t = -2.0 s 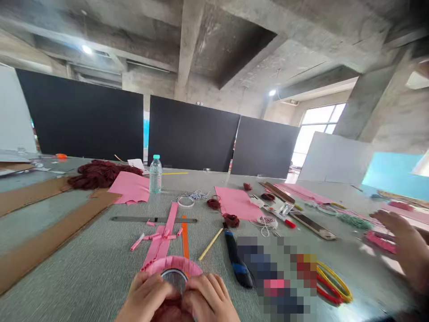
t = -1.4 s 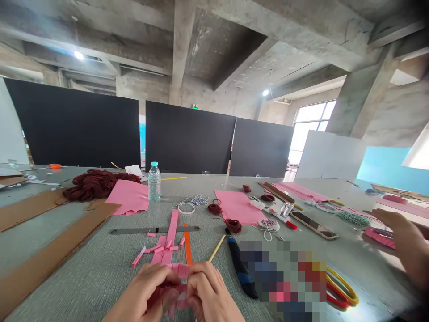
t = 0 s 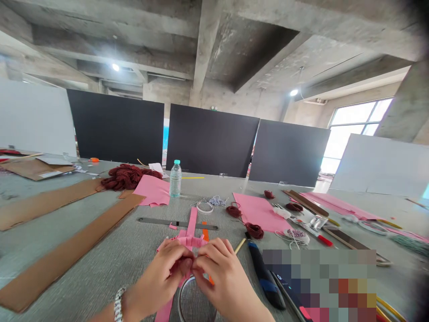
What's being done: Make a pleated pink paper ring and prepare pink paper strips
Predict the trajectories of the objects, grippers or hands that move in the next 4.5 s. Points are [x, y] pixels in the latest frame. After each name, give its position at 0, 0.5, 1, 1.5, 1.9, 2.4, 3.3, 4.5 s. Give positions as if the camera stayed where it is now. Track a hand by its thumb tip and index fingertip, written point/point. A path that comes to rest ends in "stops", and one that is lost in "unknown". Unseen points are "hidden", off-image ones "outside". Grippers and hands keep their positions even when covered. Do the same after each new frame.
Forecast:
pleated pink paper ring: [188, 249] [188, 247] [185, 242] [185, 239] [187, 251] [192, 252] [171, 217] [183, 242]
white tape backing strip: hidden hidden hidden hidden hidden hidden [257, 321] outside
left hand: [190, 259]/[194, 268] [189, 259]/[193, 271] [187, 259]/[193, 263] [186, 261]/[192, 264] [189, 253]/[193, 259] [187, 251]/[191, 254] [159, 224]/[159, 222] [190, 264]/[192, 259]
right hand: [196, 265]/[196, 273] [200, 267]/[197, 269] [192, 266]/[192, 265] [194, 258]/[191, 259] [204, 261]/[197, 266] [205, 256]/[204, 240] [233, 275]/[241, 291] [213, 261]/[207, 254]

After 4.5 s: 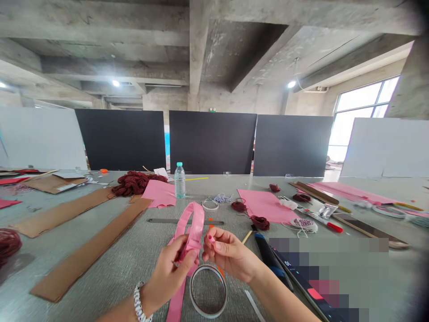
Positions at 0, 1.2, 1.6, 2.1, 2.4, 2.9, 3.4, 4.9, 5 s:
small pink paper roll: [212, 239] [197, 245] [197, 244] [197, 245] [195, 247] hidden hidden hidden hidden
small pink paper roll: hidden hidden hidden hidden hidden hidden [210, 235] [199, 238] [199, 238]
left hand: [196, 251]/[198, 247] [195, 251]/[198, 251] [196, 251]/[198, 251] [197, 251]/[199, 254] [197, 251]/[195, 257] [193, 250]/[190, 257] [196, 255]/[196, 257] [196, 245]/[196, 250] [197, 246]/[197, 249]
right hand: [215, 245]/[211, 241] [202, 246]/[204, 243] [203, 246]/[204, 244] [202, 246]/[204, 245] [199, 248]/[205, 248] [207, 241]/[199, 225] [214, 239]/[204, 239] [205, 239]/[206, 239] [205, 240]/[205, 239]

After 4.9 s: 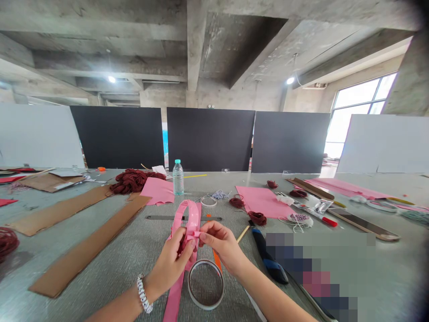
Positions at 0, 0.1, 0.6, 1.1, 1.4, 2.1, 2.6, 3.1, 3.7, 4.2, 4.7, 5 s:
left hand: [194, 241]/[194, 245] [194, 241]/[195, 244] [195, 242]/[194, 247] [195, 243]/[194, 250] [198, 245]/[196, 250] [187, 234]/[184, 239] [194, 244]/[186, 246] [191, 238]/[186, 242] [194, 243]/[190, 249] [193, 244]/[190, 250] stops
right hand: [203, 235]/[203, 234] [202, 236]/[203, 234] [199, 239]/[201, 236] [197, 239]/[201, 236] [201, 232]/[209, 239] [200, 241]/[189, 230] [202, 236]/[200, 237] [205, 236]/[198, 236] [207, 233]/[203, 231] [202, 239]/[201, 237] [200, 239]/[200, 239] [201, 240]/[202, 241]

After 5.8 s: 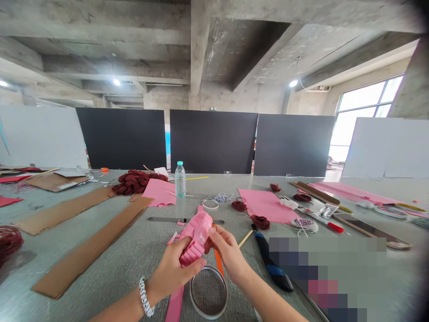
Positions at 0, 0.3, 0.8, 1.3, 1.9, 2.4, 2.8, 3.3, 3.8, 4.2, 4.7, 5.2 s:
pleated pink paper ring: [196, 238] [186, 231] [175, 222] [181, 225] [178, 221] [176, 223] [182, 224] [186, 227] [184, 227] [184, 229] [186, 231] [180, 223]
small pink paper roll: hidden hidden hidden hidden hidden hidden [203, 232] [203, 234] [196, 234] [194, 236] [194, 238] hidden
left hand: [202, 258]/[195, 257] [191, 245]/[183, 254] [180, 232]/[175, 244] [187, 235]/[183, 245] [184, 231]/[180, 241] [183, 233]/[183, 238] [185, 235]/[190, 238] [189, 241]/[192, 244] [196, 243]/[192, 240] [196, 244]/[191, 245] [197, 248]/[192, 249] [183, 231]/[183, 240]
right hand: [210, 229]/[214, 241] [211, 225]/[212, 238] [192, 255]/[186, 235] [199, 254]/[184, 240] [185, 253]/[179, 244] unknown

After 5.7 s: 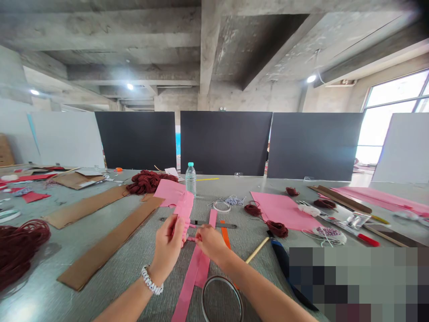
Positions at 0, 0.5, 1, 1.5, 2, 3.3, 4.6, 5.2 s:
pleated pink paper ring: [183, 217] [192, 224] [202, 228] [199, 228] [199, 228] [181, 222] [189, 224] [192, 228]
small pink paper roll: [192, 239] [215, 229] [219, 236] [212, 238] [212, 244] hidden hidden hidden
left hand: [183, 220]/[185, 230] [196, 231]/[197, 238] [208, 245]/[211, 246] [210, 249]/[209, 253] [210, 254]/[208, 255] [184, 226]/[185, 231] [202, 238]/[198, 232] [203, 243]/[200, 241]
right hand: [199, 239]/[196, 241] [223, 227]/[218, 226] [222, 240]/[218, 234] [217, 242]/[218, 238] [217, 245]/[225, 244] [209, 229]/[206, 238] [209, 238]/[208, 241] [211, 236]/[209, 231]

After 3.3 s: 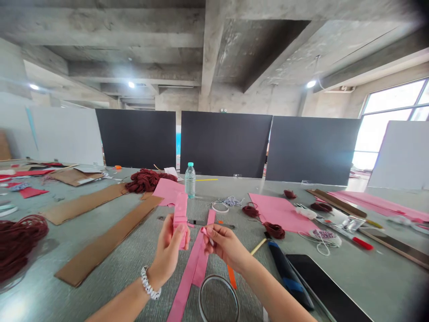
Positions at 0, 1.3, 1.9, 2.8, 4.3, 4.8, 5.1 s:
pleated pink paper ring: [181, 221] [189, 222] [192, 226] [192, 228] [191, 222] stops
left hand: [183, 224]/[185, 229] [202, 237]/[197, 231] [202, 242]/[199, 240] [205, 247]/[201, 245] [200, 238]/[201, 239] [202, 244]/[201, 247] [203, 244]/[201, 246]
right hand: [208, 228]/[204, 237] [208, 236]/[206, 240] [210, 235]/[208, 230] [207, 237]/[213, 236] [211, 232]/[209, 231] [209, 236]/[207, 236] [208, 236]/[206, 237]

